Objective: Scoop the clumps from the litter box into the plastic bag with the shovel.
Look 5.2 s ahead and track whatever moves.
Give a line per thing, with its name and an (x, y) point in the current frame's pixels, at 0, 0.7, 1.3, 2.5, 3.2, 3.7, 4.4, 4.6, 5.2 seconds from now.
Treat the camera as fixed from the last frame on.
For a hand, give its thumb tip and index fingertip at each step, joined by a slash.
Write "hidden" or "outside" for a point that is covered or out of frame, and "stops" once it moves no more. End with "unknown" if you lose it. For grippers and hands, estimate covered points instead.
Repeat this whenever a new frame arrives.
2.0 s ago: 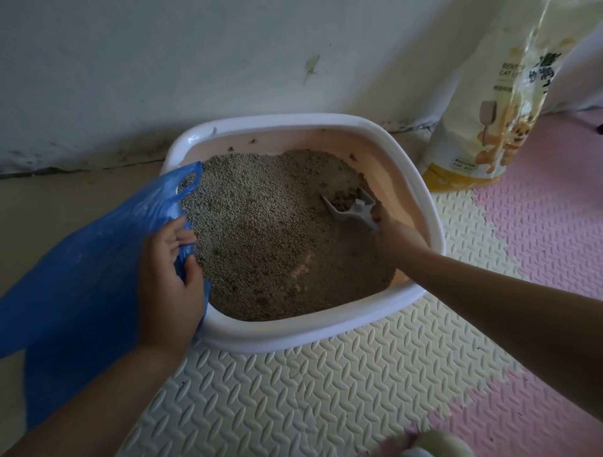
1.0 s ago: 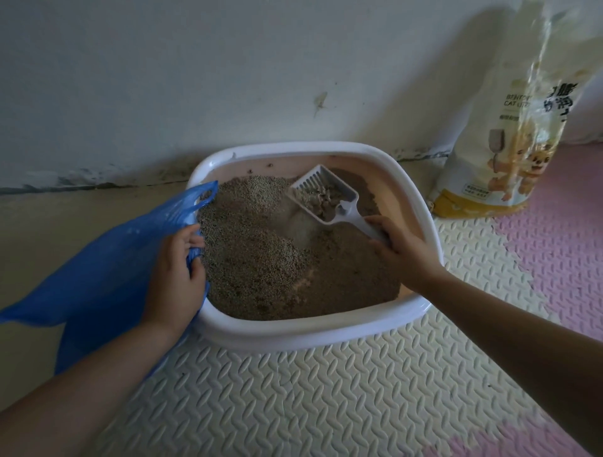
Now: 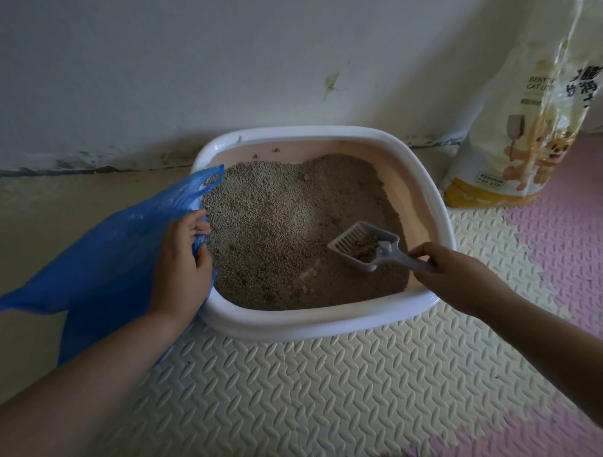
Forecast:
grey slotted litter scoop: (383, 252) (341, 214) (307, 186) (366, 223) (381, 222) (363, 193) (380, 202) (394, 212) (348, 257)
right hand: (417, 268)/(408, 255) (363, 235)/(363, 223) (316, 209)/(321, 200) (374, 254)/(376, 243) (389, 244)/(396, 242) (373, 215)/(378, 203) (405, 224)/(409, 211) (425, 227)/(421, 212) (374, 250)/(363, 241)

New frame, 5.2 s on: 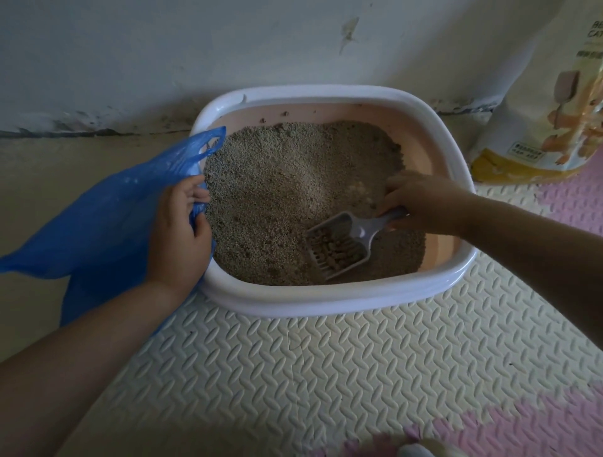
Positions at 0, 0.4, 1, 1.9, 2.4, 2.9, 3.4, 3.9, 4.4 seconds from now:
grey slotted litter scoop: (358, 233) (294, 252) (295, 208) (336, 208) (334, 200) (337, 192) (332, 187) (268, 184) (145, 195)
blue plastic bag: (111, 231) (110, 232) (108, 231) (107, 232) (107, 233) (106, 232) (106, 231) (30, 250) (30, 282)
left hand: (199, 214)/(202, 180) (197, 215)/(202, 181) (196, 215)/(200, 179) (197, 215)/(202, 180) (198, 214)/(203, 180) (197, 214)/(204, 180) (199, 214)/(200, 177) (128, 219)/(92, 163) (41, 284)/outside
right hand: (387, 226)/(376, 215) (317, 247)/(307, 239) (322, 221)/(318, 208) (370, 222)/(363, 209) (361, 219)/(356, 199) (363, 214)/(357, 193) (359, 210)/(356, 188) (306, 202)/(305, 180) (203, 200)/(188, 177)

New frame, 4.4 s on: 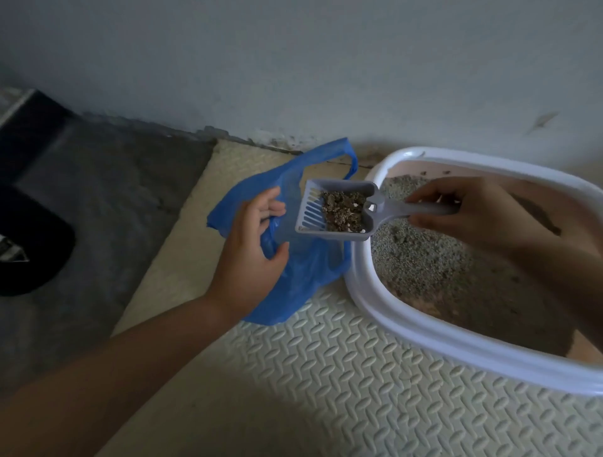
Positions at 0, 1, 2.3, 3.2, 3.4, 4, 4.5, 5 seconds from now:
grey slotted litter scoop: (370, 208) (298, 210) (285, 220) (296, 224) (297, 233) (353, 225) (513, 266) (535, 290)
blue plastic bag: (287, 240) (264, 255) (267, 252) (268, 254) (269, 255) (285, 245) (299, 239) (306, 228)
left hand: (286, 244)/(280, 192) (251, 262)/(238, 212) (244, 251)/(235, 203) (249, 249)/(241, 201) (249, 249)/(241, 201) (275, 252)/(270, 206) (361, 255)/(379, 219) (367, 231)/(385, 210)
right hand: (411, 224)/(408, 205) (337, 207)/(326, 198) (315, 224)/(312, 210) (334, 235)/(326, 227) (332, 237)/(326, 229) (407, 223)/(410, 214) (589, 276)/(567, 268) (583, 301)/(599, 295)

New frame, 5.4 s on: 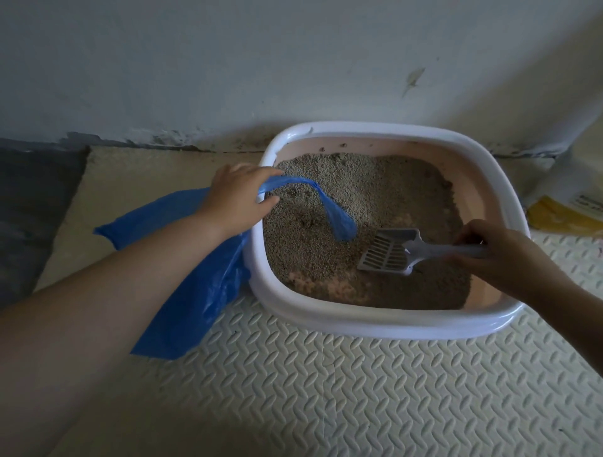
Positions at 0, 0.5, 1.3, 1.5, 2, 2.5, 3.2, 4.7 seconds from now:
grey slotted litter scoop: (412, 251) (407, 253) (333, 230) (320, 225) (351, 209) (374, 215) (371, 201) (383, 203)
blue plastic bag: (193, 273) (187, 280) (173, 252) stops
left hand: (278, 197)/(279, 174) (212, 173)/(234, 167) (266, 202)/(253, 207) (266, 203)/(253, 206) (268, 203)/(248, 175) (270, 205)/(255, 182) stops
right hand: (451, 258)/(458, 249) (450, 264)/(446, 253) (360, 240)/(356, 233) (342, 239)/(339, 229) (378, 234)/(374, 216) (409, 239)/(401, 220) (387, 212)/(390, 232) (410, 228)/(403, 214)

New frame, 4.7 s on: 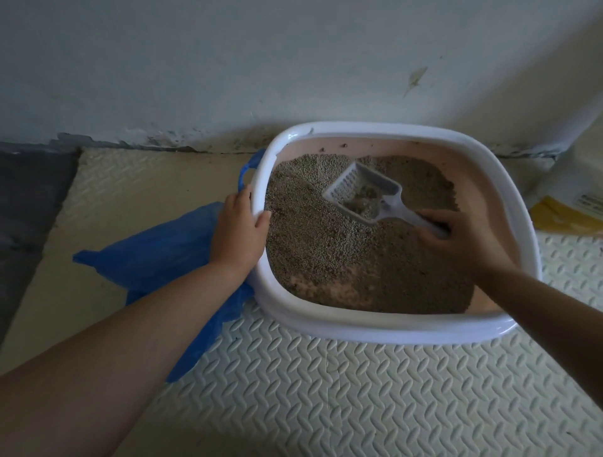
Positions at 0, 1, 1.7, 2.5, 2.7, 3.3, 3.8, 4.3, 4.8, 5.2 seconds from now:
grey slotted litter scoop: (387, 204) (338, 190) (384, 210) (353, 228) (325, 220) (359, 210) (387, 223) (414, 225) (365, 269) (320, 259)
right hand: (415, 230)/(407, 215) (358, 211)/(352, 199) (415, 237)/(403, 215) (387, 238)/(373, 227) (351, 226)/(342, 222) (388, 225)/(380, 207) (420, 243)/(410, 220) (454, 246)/(440, 221) (395, 263)/(371, 258) (349, 261)/(336, 253)

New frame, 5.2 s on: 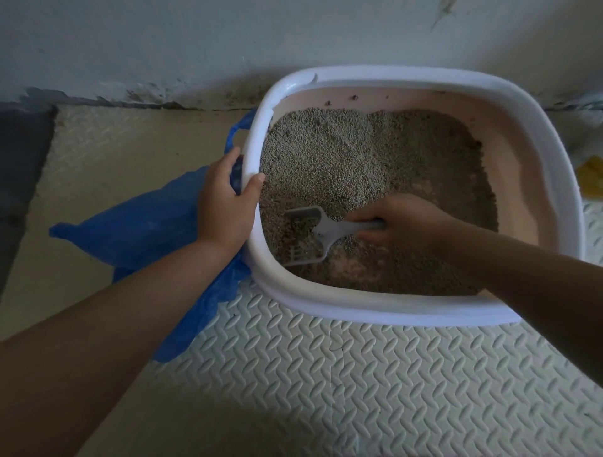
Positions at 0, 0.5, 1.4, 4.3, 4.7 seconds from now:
grey slotted litter scoop: (324, 231) (362, 205) (415, 193) hidden (459, 155)
blue plastic bag: (153, 228) (152, 226) (150, 230) (168, 221) (171, 219)
left hand: (260, 172)/(235, 147) (260, 170)/(235, 143) (261, 171)/(239, 141) (262, 173)/(249, 148) (261, 171)/(244, 142)
right hand: (356, 234)/(341, 225) (395, 226)/(385, 204) (449, 226)/(441, 203) unknown

